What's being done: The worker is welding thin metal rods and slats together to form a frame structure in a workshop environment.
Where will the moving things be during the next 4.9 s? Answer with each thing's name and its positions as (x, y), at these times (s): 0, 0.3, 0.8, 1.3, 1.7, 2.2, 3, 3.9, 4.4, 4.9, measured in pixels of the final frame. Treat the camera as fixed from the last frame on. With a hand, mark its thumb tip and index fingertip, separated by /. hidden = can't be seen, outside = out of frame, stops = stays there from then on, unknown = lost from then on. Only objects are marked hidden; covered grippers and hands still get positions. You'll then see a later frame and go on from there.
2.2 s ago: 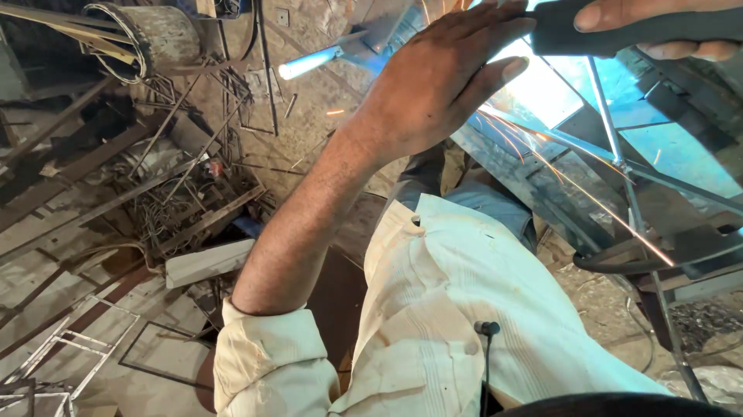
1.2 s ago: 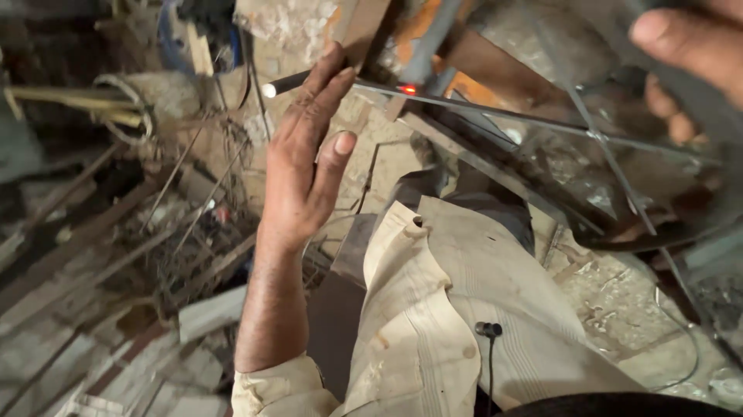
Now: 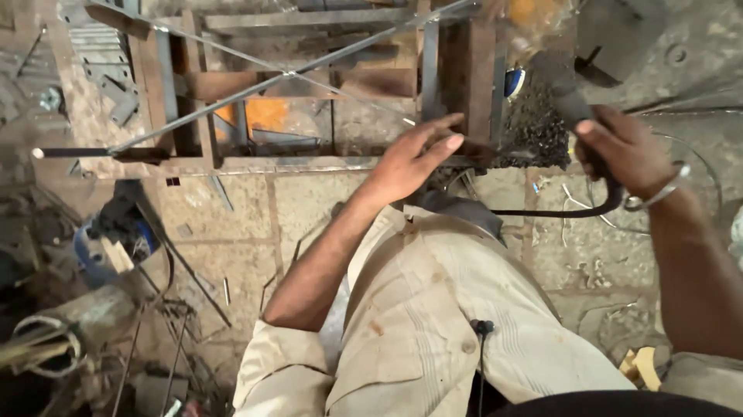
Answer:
black welding torch: (571, 104) (524, 85) (504, 84) (490, 81) stops
left hand: (456, 141)/(457, 116) (498, 119)/(491, 98) (510, 130)/(502, 99) (513, 135)/(491, 90) (515, 138)/(495, 92) (515, 139)/(497, 96) (507, 134)/(489, 94) (510, 132)/(493, 93) stops
right hand: (583, 124)/(576, 125) (535, 104)/(539, 109) (513, 102)/(524, 97) (502, 98)/(514, 91) (505, 100)/(514, 92) (508, 97)/(522, 105) (499, 98)/(513, 100) (501, 97)/(518, 100) stops

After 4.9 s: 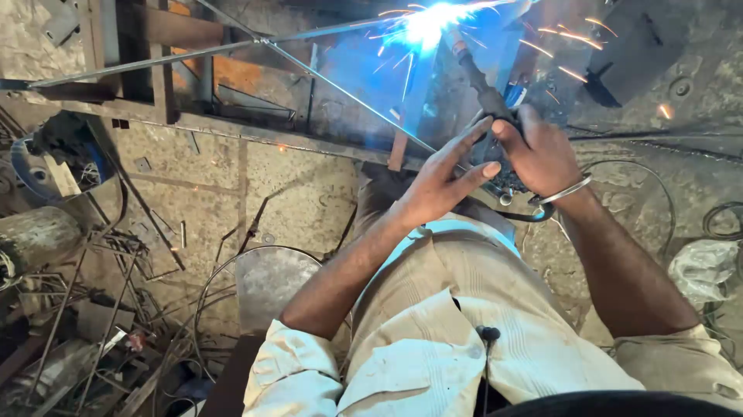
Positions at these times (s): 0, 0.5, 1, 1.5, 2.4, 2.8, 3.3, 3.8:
black welding torch: (491, 101) (493, 100) (493, 101) (494, 101) (520, 111) (491, 107) stops
right hand: (496, 124)/(511, 121) (498, 122)/(515, 129) (499, 123)/(512, 124) (498, 121)/(510, 123) (525, 133)/(526, 138) (496, 128)/(505, 120) stops

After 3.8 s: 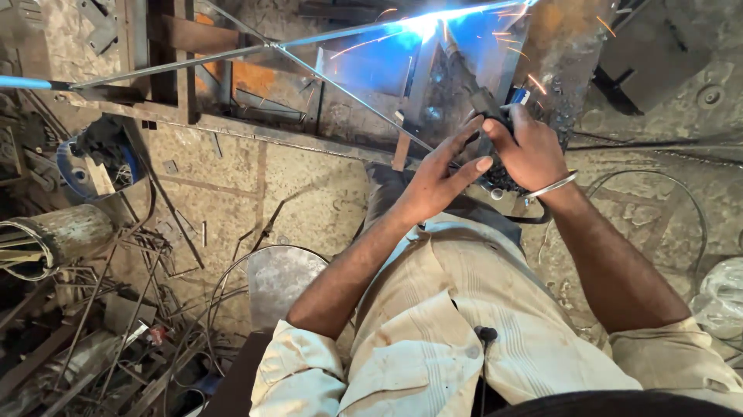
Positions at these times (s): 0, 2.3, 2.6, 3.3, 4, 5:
black welding torch: (484, 102) hidden outside (522, 47) (481, 62) (471, 64)
left hand: (485, 165)/(479, 119) (480, 285)/(460, 262) (569, 221)/(542, 197) (647, 31)/(555, 54) (579, 30)/(506, 61) (570, 27)/(496, 62)

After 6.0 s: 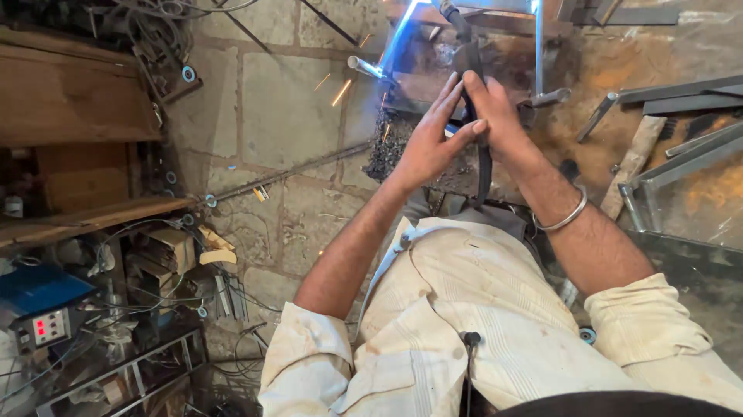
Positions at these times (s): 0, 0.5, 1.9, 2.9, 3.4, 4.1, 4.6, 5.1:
left hand: (482, 127)/(462, 78) (484, 128)/(466, 78) (478, 131)/(457, 83) (476, 135)/(455, 86) (475, 136)/(455, 86) stops
right hand: (472, 73)/(461, 86) (476, 73)/(464, 86) (471, 76)/(453, 87) (468, 80)/(451, 93) (467, 81)/(452, 95) (466, 84)/(457, 102) (469, 86)/(455, 98) (465, 86)/(452, 97)

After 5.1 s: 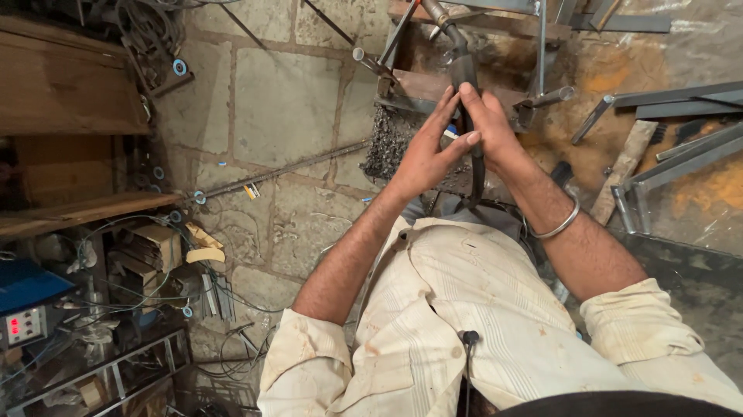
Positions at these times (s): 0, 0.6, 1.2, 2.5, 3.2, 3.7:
black welding torch: (462, 71) (493, 91) (501, 154) (460, 223) (407, 214) (422, 187)
left hand: (476, 137)/(456, 89) (460, 164)/(451, 118) (305, 240)/(300, 243) (228, 49)/(225, 42) outside outside
right hand: (468, 84)/(454, 95) (488, 114)/(479, 121) (475, 170)/(471, 162) (475, 248)/(470, 216) (427, 251)/(442, 242) (432, 267)/(444, 254)

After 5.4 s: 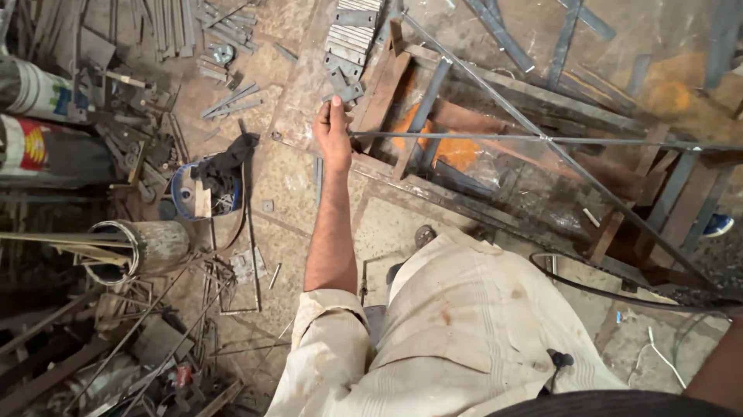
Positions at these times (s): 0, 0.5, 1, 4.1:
X-shaped metal frame: (542, 138) (540, 139) (532, 143) (482, 226)
left hand: (335, 100)/(348, 111) (324, 100)/(340, 111) (308, 109)/(330, 118) (40, 307)/(73, 332)

